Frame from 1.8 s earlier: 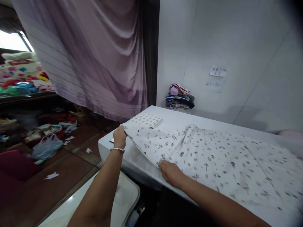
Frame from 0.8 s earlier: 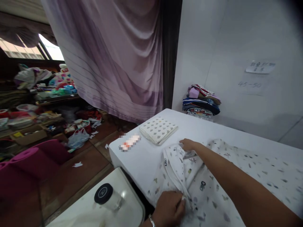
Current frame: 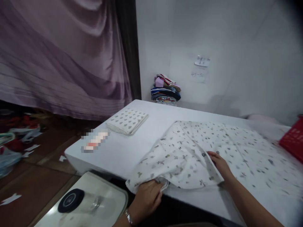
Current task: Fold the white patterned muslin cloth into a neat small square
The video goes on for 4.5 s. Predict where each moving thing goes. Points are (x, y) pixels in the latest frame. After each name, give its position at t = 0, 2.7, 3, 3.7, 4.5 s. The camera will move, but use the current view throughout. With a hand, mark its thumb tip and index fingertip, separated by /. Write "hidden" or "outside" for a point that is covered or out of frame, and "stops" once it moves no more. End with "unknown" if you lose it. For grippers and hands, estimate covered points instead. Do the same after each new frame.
white patterned muslin cloth: (213, 148) (200, 145) (199, 148) (191, 143) (190, 144)
right hand: (209, 156)/(207, 154) (209, 188)/(199, 180) (210, 189)/(204, 183) (187, 174)/(183, 174) (186, 183)/(181, 179)

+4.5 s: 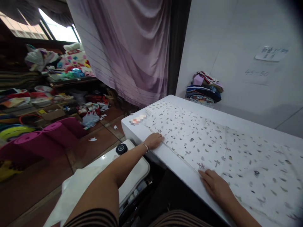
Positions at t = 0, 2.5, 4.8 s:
white patterned muslin cloth: (218, 146) (201, 138) (247, 165)
left hand: (160, 142)/(163, 140) (185, 152)/(188, 147) (207, 178)/(210, 179)

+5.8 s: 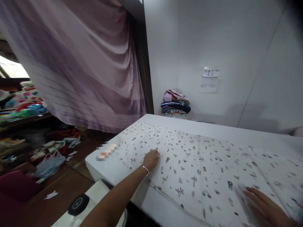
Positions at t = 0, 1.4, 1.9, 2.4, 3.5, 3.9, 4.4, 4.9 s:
white patterned muslin cloth: (201, 167) (185, 156) (185, 152) (188, 154) (198, 155) (197, 154) (194, 154) (183, 153)
left hand: (158, 158)/(160, 158) (178, 133)/(178, 129) (180, 134)/(176, 130) (180, 134)/(178, 129) (194, 139)/(192, 133) (195, 141)/(193, 134) (189, 161)/(191, 151) (187, 178)/(190, 166)
right hand: (248, 203)/(240, 189) (202, 173)/(198, 158) (198, 137)/(201, 134) (218, 143)/(222, 139) (260, 150)/(268, 149) (276, 157)/(286, 156) outside outside

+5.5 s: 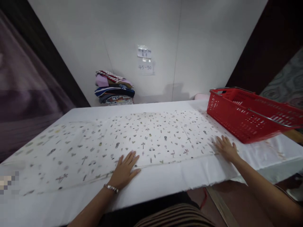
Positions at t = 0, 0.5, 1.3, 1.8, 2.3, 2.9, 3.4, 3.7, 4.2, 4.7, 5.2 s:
white patterned muslin cloth: (135, 139) (141, 142) (145, 141) (142, 141) (132, 140) (130, 144) (124, 142) (121, 142) (128, 144) (127, 145) (126, 146)
left hand: (139, 170)/(139, 156) (137, 171)/(137, 160) (133, 168)/(134, 169) (132, 172)/(132, 172) (118, 173)/(121, 172) (113, 176)/(114, 175) (110, 181)/(112, 179) (106, 181)/(107, 180) (100, 183)/(105, 180) (97, 185)/(103, 180) (98, 188)/(104, 183)
right hand: (215, 145)/(213, 138) (189, 152)/(187, 144) (148, 166)/(148, 167) (144, 169)/(143, 169) (132, 171)/(131, 170) (130, 174)/(129, 174) (128, 177)/(125, 177) (124, 177)/(123, 178) (125, 176)/(122, 178) (123, 179)/(120, 181) (123, 181)/(123, 182)

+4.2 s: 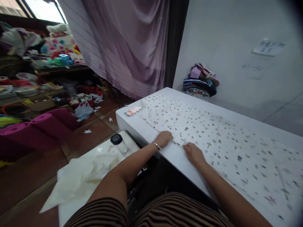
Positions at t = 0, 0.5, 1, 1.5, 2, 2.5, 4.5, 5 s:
white patterned muslin cloth: (201, 129) (200, 129) (199, 130) (209, 136) (213, 139) (214, 138) (200, 132) (214, 138)
left hand: (170, 138)/(172, 140) (170, 138)/(172, 138) (170, 140)/(172, 140) (177, 143)/(178, 144) (191, 151)/(192, 152) (191, 150)/(189, 151) unknown
right hand: (187, 149)/(183, 148) (186, 149)/(182, 148) (185, 150)/(182, 150) (193, 158)/(188, 155) (211, 166)/(207, 162) (208, 162)/(204, 160) outside unknown

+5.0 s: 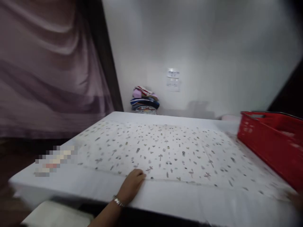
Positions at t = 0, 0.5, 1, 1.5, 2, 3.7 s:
white patterned muslin cloth: (161, 150) (162, 149) (152, 148) (148, 146) stops
left hand: (144, 179)/(147, 179) (145, 182)/(145, 182) (145, 183)/(143, 182) (107, 177)/(108, 179) (87, 165)/(85, 171) (102, 172)/(100, 174)

